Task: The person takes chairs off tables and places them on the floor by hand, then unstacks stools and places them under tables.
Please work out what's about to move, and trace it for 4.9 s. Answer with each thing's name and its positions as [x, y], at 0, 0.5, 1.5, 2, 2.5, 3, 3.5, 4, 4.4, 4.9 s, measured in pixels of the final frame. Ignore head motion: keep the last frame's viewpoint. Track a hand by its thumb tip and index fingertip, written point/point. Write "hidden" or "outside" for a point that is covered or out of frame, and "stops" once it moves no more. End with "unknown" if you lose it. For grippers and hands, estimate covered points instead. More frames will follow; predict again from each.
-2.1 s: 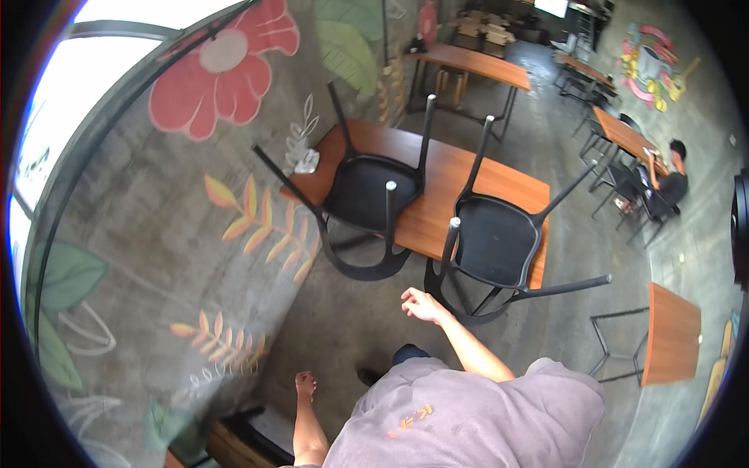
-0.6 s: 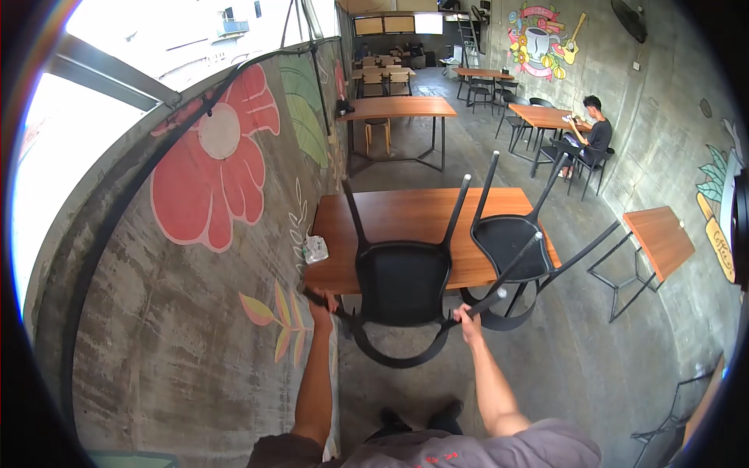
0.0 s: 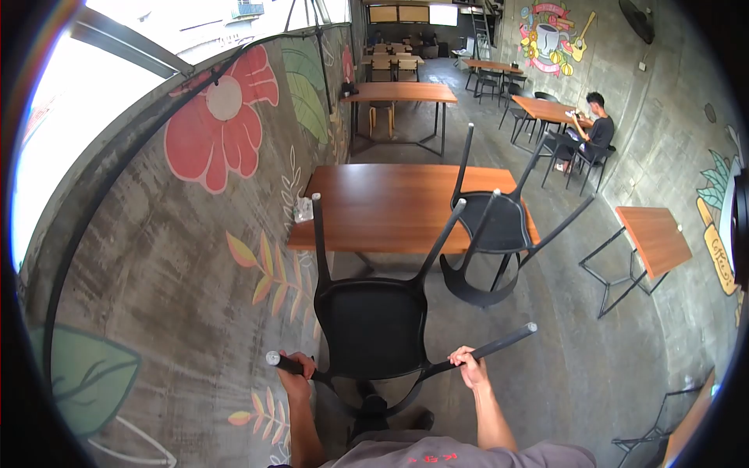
black plastic armchair: [372, 330] [419, 380] [494, 399] [492, 402] [470, 396] [448, 384] [413, 369] [374, 339] [363, 315] [366, 274]
left hand: [273, 353]/[302, 373] [379, 409]/[390, 425] [356, 380]/[349, 380] [428, 410]/[419, 404] [453, 427]/[440, 424] [459, 418]/[449, 415] [393, 388]/[385, 391] [320, 369]/[321, 370] [316, 336]/[314, 330] [322, 293]/[319, 286]
right hand: [459, 356]/[460, 362] [484, 417]/[480, 419] [508, 428]/[507, 431] [564, 422]/[556, 427] [523, 419]/[520, 421] [472, 383]/[471, 383] [441, 369]/[439, 364] [408, 336]/[409, 335] [417, 319]/[417, 321] [413, 294]/[414, 294]

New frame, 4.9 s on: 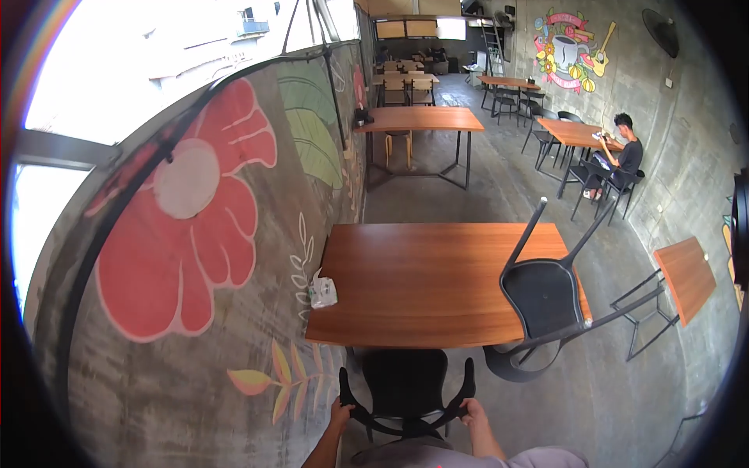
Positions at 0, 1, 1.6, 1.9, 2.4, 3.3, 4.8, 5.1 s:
left hand: [354, 407]/[349, 397] [355, 389]/[350, 378] [350, 380]/[346, 383] [350, 381]/[346, 385] [348, 382]/[344, 386] [346, 465]/outside [576, 320]/[568, 334] [578, 320]/[570, 333]
right hand: [460, 403]/[461, 403] [457, 393]/[459, 395] [465, 373]/[468, 373] [465, 371]/[468, 373] [463, 377]/[468, 377] outside [588, 405]/[584, 408] [593, 368]/[590, 370]

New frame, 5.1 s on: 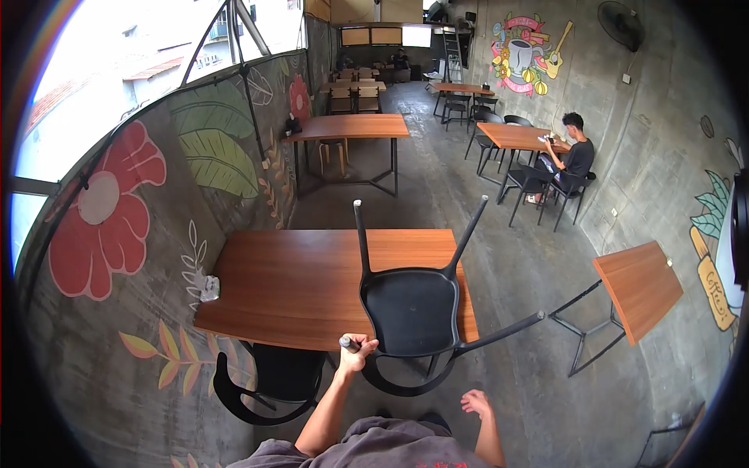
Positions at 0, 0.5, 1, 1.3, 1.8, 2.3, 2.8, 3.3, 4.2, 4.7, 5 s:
black plastic armchair: [411, 314] [413, 315] [416, 325] [415, 329] [415, 329] [415, 329] [423, 331] [455, 391] [452, 439] [449, 442] [439, 443]
left hand: [377, 340]/[361, 353] [393, 346]/[376, 356] [423, 365]/[399, 374] [417, 370]/[398, 378] [411, 370]/[391, 379] [394, 376]/[390, 373] [339, 403]/[329, 407] [340, 450]/[341, 459] outside outside outside
right hand: [466, 396]/[464, 397] [405, 381]/[403, 361] [379, 376]/[380, 365] [378, 380]/[381, 373] [377, 380]/[379, 377] [373, 379]/[376, 381] [433, 375]/[439, 383] [559, 459]/[548, 466] outside outside/[474, 465] [480, 461]/[480, 452]

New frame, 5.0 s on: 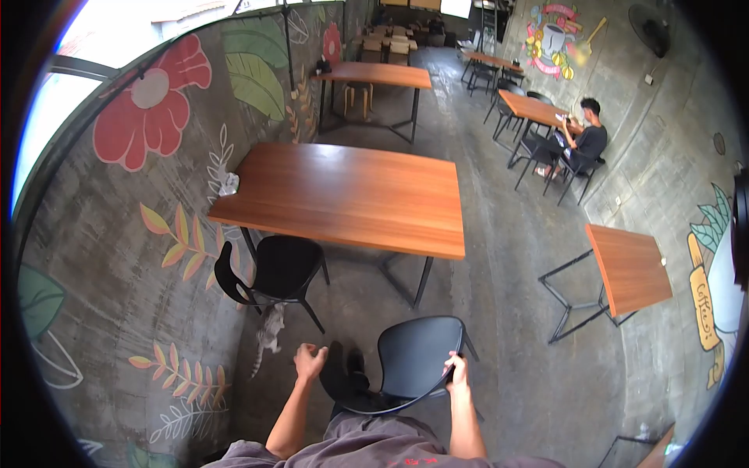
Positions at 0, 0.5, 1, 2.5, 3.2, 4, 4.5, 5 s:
black plastic armchair: [413, 360] [381, 321] [365, 299] [371, 266] [365, 276] [365, 270] [366, 278] [356, 280]
left hand: [328, 350]/[319, 350] [320, 342]/[322, 342] [320, 325]/[319, 325] [328, 284]/[326, 286] [319, 289]/[316, 293] [317, 272]/[310, 277] [272, 283]/[280, 297] [258, 298]/[263, 304]
right hand: [448, 359]/[450, 351] [436, 325]/[433, 320] [430, 304]/[428, 301] [435, 279]/[432, 277] [420, 299]/[419, 298] [419, 281]/[420, 289] [417, 295]/[419, 298] [380, 323]/[374, 327]

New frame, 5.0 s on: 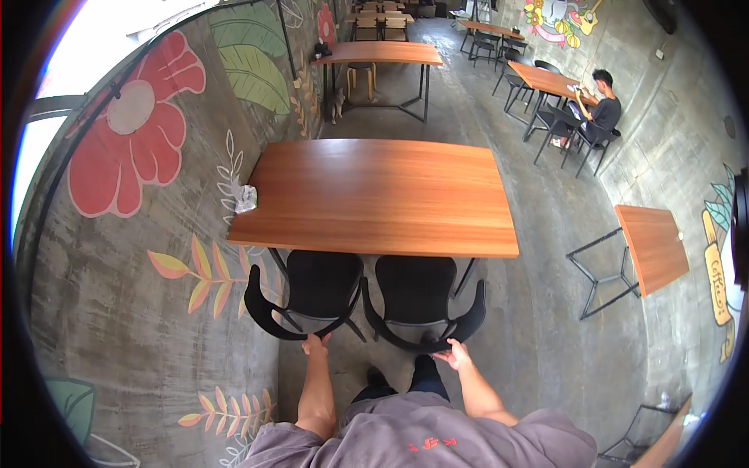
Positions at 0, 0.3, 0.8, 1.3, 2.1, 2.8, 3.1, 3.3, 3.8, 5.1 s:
left hand: [311, 331]/[315, 335] [307, 338]/[313, 341] [344, 334]/[350, 347] [384, 336]/[386, 345] [385, 343]/[385, 354] [384, 344]/[383, 352] [401, 363]/[398, 371] [422, 381]/[418, 386] [526, 383]/[521, 385] outside
right hand: [448, 338]/[441, 341] [449, 345]/[442, 349] [461, 338]/[459, 341] [456, 344]/[457, 342] [457, 349]/[457, 348] [457, 354]/[455, 355] [472, 387]/[466, 390] [483, 413]/[478, 416] [529, 453]/[524, 452] outside

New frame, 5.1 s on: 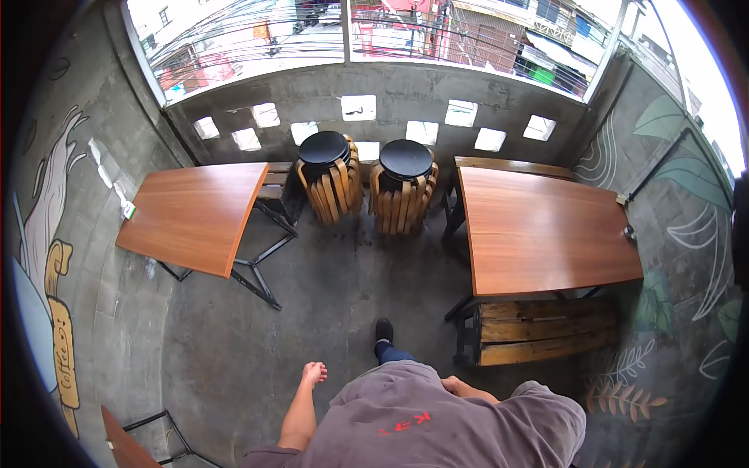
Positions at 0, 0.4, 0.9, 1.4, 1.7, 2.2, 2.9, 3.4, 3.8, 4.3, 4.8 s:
round black stool with wooden legs: [405, 159] [405, 159] [405, 159] [405, 159] [405, 159] [403, 164] [407, 162] [414, 125] [403, 102] [311, 150] [268, 374]
left hand: [320, 364]/[323, 368] [325, 321]/[327, 327] [322, 236]/[323, 241] [325, 193]/[327, 197] [341, 212]/[344, 217] [352, 210]/[355, 214] [387, 149]/[391, 165] [390, 115]/[389, 129] [375, 87]/[368, 97] [324, 161]/[285, 171] [300, 401]/[312, 423]
right hand: [436, 383]/[438, 387] [406, 257]/[412, 257] [403, 224]/[425, 215] [399, 154]/[410, 135] [404, 143]/[414, 127] [411, 132]/[419, 139] [421, 122]/[424, 130] [431, 84]/[437, 94] [439, 64]/[438, 74] [340, 94]/[334, 116] [210, 301]/[216, 311]

